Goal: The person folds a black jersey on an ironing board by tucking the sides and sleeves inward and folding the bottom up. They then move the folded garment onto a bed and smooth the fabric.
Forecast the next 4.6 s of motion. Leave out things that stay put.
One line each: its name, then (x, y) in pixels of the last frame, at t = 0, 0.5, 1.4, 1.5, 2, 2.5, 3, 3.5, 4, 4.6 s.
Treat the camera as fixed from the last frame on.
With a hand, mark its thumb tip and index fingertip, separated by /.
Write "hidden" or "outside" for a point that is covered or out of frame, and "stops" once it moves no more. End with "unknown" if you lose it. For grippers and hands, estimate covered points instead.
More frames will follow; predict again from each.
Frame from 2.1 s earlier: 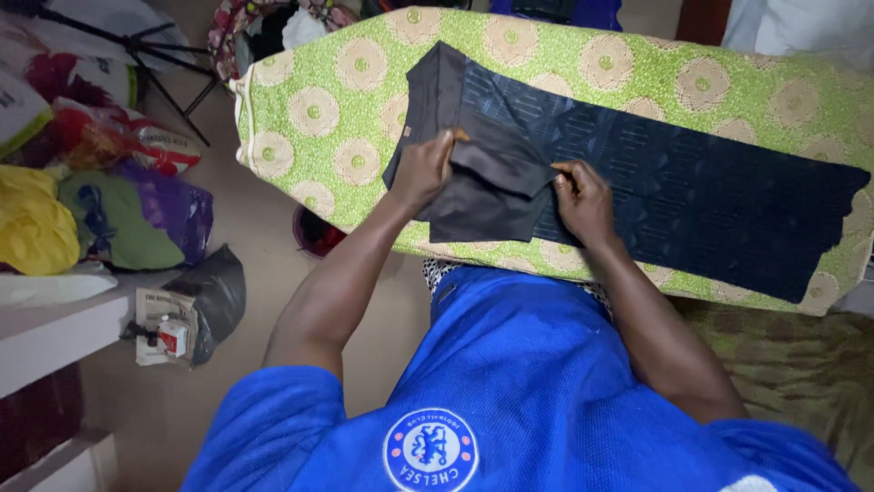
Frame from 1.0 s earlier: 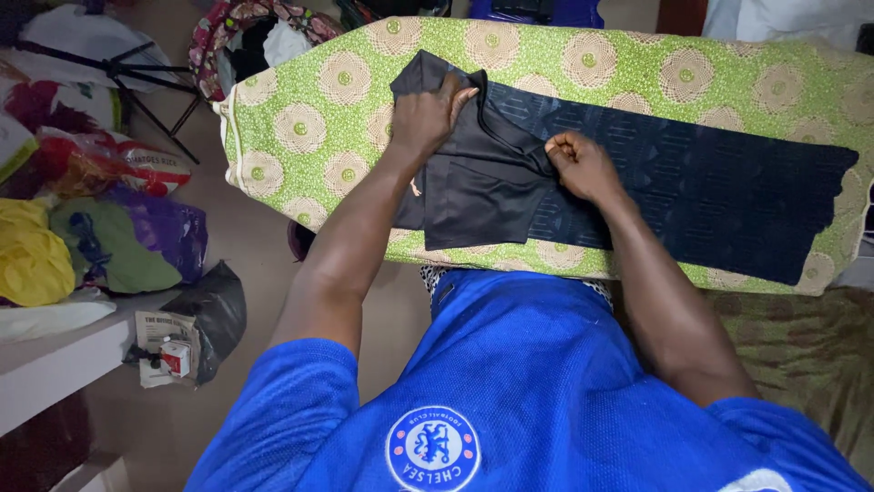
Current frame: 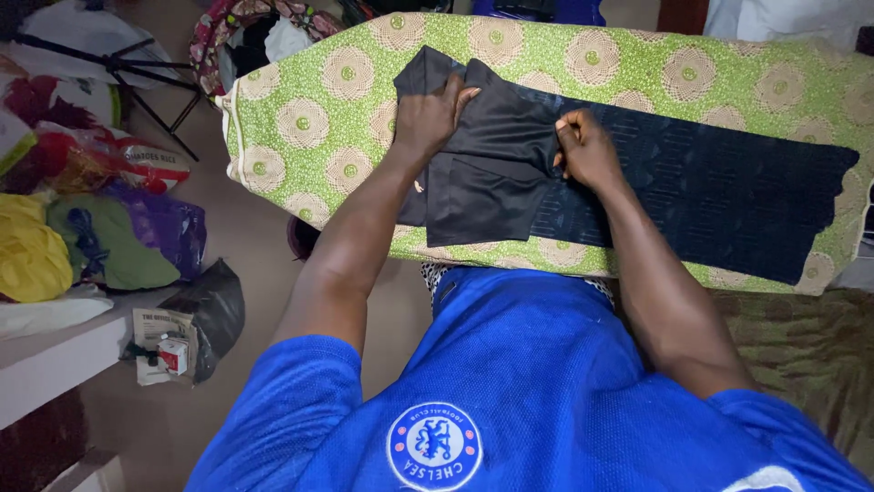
left hand: (475, 95)/(458, 74) (464, 77)/(456, 80) (482, 92)/(466, 84) (480, 91)/(468, 78) (485, 84)/(469, 75) (486, 84)/(466, 79) (482, 82)/(463, 78) (480, 83)/(465, 81) (491, 85)/(461, 83) (451, 86)/(440, 82)

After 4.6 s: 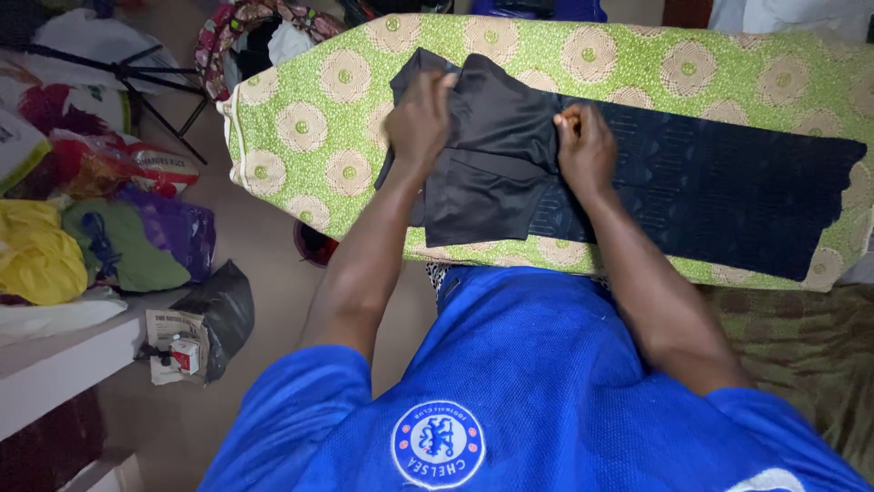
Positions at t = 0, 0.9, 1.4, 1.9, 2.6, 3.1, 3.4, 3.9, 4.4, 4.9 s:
black patterned jersey: (625, 172) (613, 150) (542, 164) (533, 167) (534, 182) (563, 140) (567, 140) (556, 144) (572, 150) (590, 156)
left hand: (447, 80)/(436, 77) (437, 140)/(420, 133) (436, 140)/(420, 132) (435, 139)/(417, 135) (410, 104)/(411, 84) (436, 95)/(434, 55) (427, 94)/(417, 52) (385, 198)/(378, 177) (425, 161)/(409, 152) (430, 154)/(414, 147)
right hand: (557, 118)/(569, 120) (489, 79)/(500, 52) (464, 92)/(470, 57) (465, 60)/(462, 52) (442, 113)/(429, 76) (454, 130)/(443, 94) (449, 133)/(438, 93) (458, 125)/(447, 93) (550, 184)/(551, 176) (535, 187)/(538, 178)

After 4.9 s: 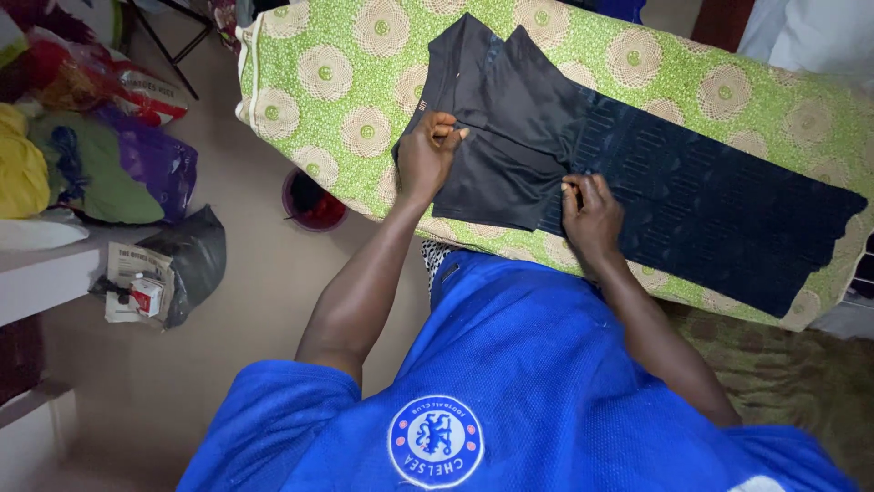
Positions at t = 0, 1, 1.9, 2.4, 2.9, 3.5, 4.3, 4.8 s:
black patterned jersey: (628, 167) (628, 165) (628, 166) (626, 164) (624, 163) (624, 166) (634, 175) (688, 168)
left hand: (466, 133)/(450, 123) (463, 129)/(450, 120) (500, 200)/(498, 149) (494, 197)/(483, 147) (453, 188)/(438, 188) (453, 191)/(437, 188) (495, 202)/(481, 153) (560, 192)/(546, 139)
right hand: (564, 187)/(569, 179) (568, 192)/(568, 184) (568, 187)/(575, 183) (569, 186)/(578, 179) (535, 214)/(556, 201) (536, 222)/(546, 215) (507, 214)/(503, 173) (603, 210)/(610, 175)

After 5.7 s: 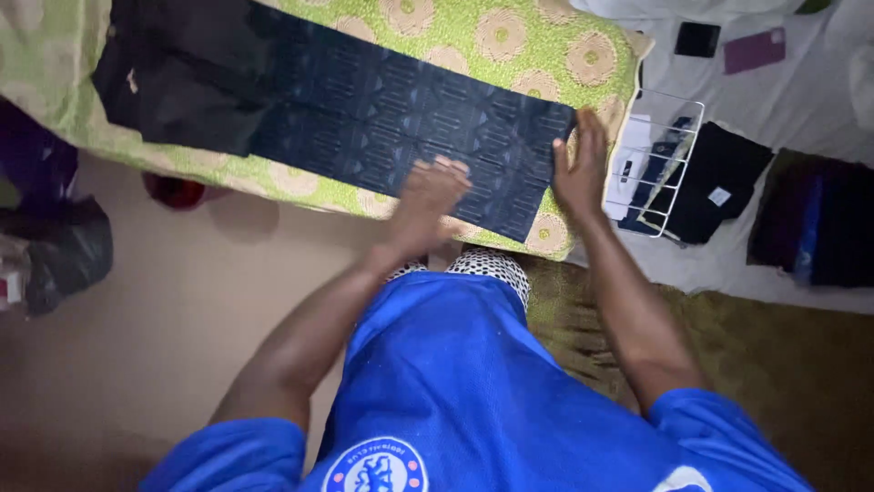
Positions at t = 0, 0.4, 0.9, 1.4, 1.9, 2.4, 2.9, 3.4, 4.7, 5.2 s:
black patterned jersey: (335, 107) (334, 115) (359, 107) (373, 105) (385, 99) (393, 112) (401, 103) (392, 102) (382, 99) (380, 96)
left hand: (465, 229)/(465, 176) (522, 242)/(519, 202) (531, 225)/(533, 197) (520, 203)/(520, 188) (500, 190)/(502, 182) (506, 187)/(479, 172) (482, 176)/(474, 167) (446, 168)/(443, 153) (469, 157)/(454, 130) (435, 151)/(445, 133)
right hand: (556, 141)/(582, 108) (555, 123)/(573, 98) (573, 102)/(567, 77) (596, 98)/(590, 95) (589, 91)/(574, 84) (539, 98)/(529, 82) (534, 82)/(524, 77) (499, 60)/(488, 62) (499, 78)/(456, 75) (493, 59)/(478, 66)

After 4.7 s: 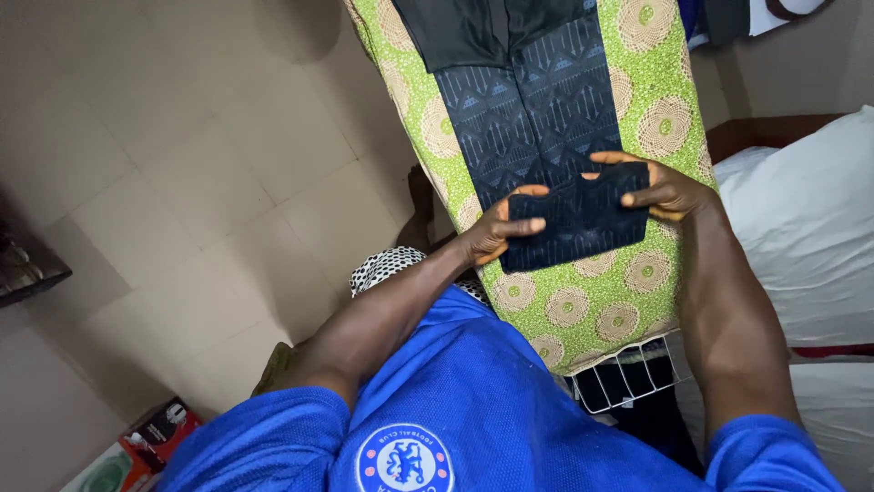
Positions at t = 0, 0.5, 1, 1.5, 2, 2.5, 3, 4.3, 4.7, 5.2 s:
black patterned jersey: (530, 116) (528, 111) (534, 95) (538, 72) (533, 53) (533, 41) (508, 38) (460, 40) stops
left hand: (541, 224)/(549, 194) (524, 193)/(543, 190) (511, 151)/(535, 144) (497, 75)/(511, 67) (490, 58)/(467, 52) (471, 50)/(454, 43) (459, 70)/(462, 36) outside outside outside
right hand: (618, 199)/(591, 160) (621, 178)/(607, 169) (622, 129)/(593, 111) (601, 48)/(587, 24) (590, 28)/(605, 1) (623, 7)/outside (503, 80)/(519, 36) (432, 92)/(434, 72) (435, 90)/(439, 81) (441, 96)/(440, 91)

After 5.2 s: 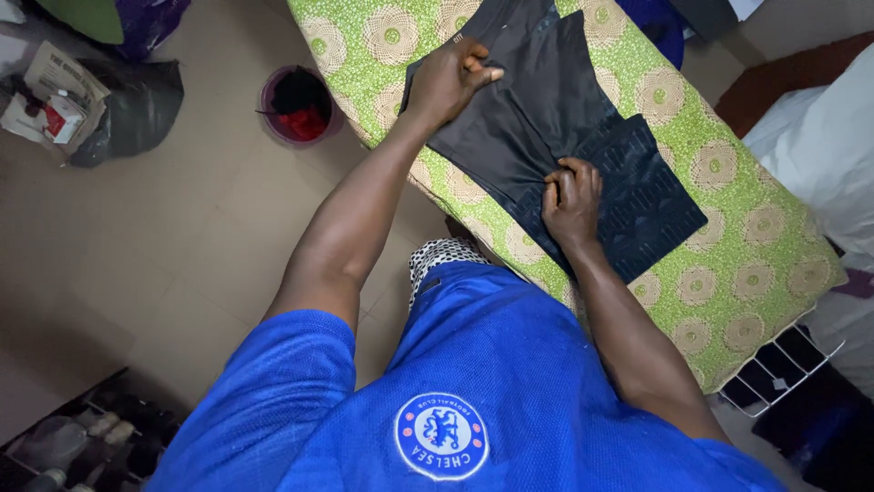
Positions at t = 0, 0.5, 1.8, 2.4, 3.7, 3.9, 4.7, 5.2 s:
black patterned jersey: (557, 137) (561, 135) (564, 134) (569, 138) (575, 161) (575, 158) (565, 149) (557, 145)
left hand: (500, 77)/(482, 53) (481, 74)/(478, 59) (468, 133)/(458, 106) (492, 143)/(500, 96) (505, 98)/(491, 88) (524, 77)/(508, 62) (569, 131)/(583, 83) (557, 97)/(558, 45)
right hand: (551, 182)/(552, 179) (555, 185)/(556, 177) (555, 185)/(551, 179) (492, 162)/(497, 124) (578, 176)/(582, 177) (578, 173)/(583, 173) (559, 157)/(575, 119) (561, 143)/(574, 108)

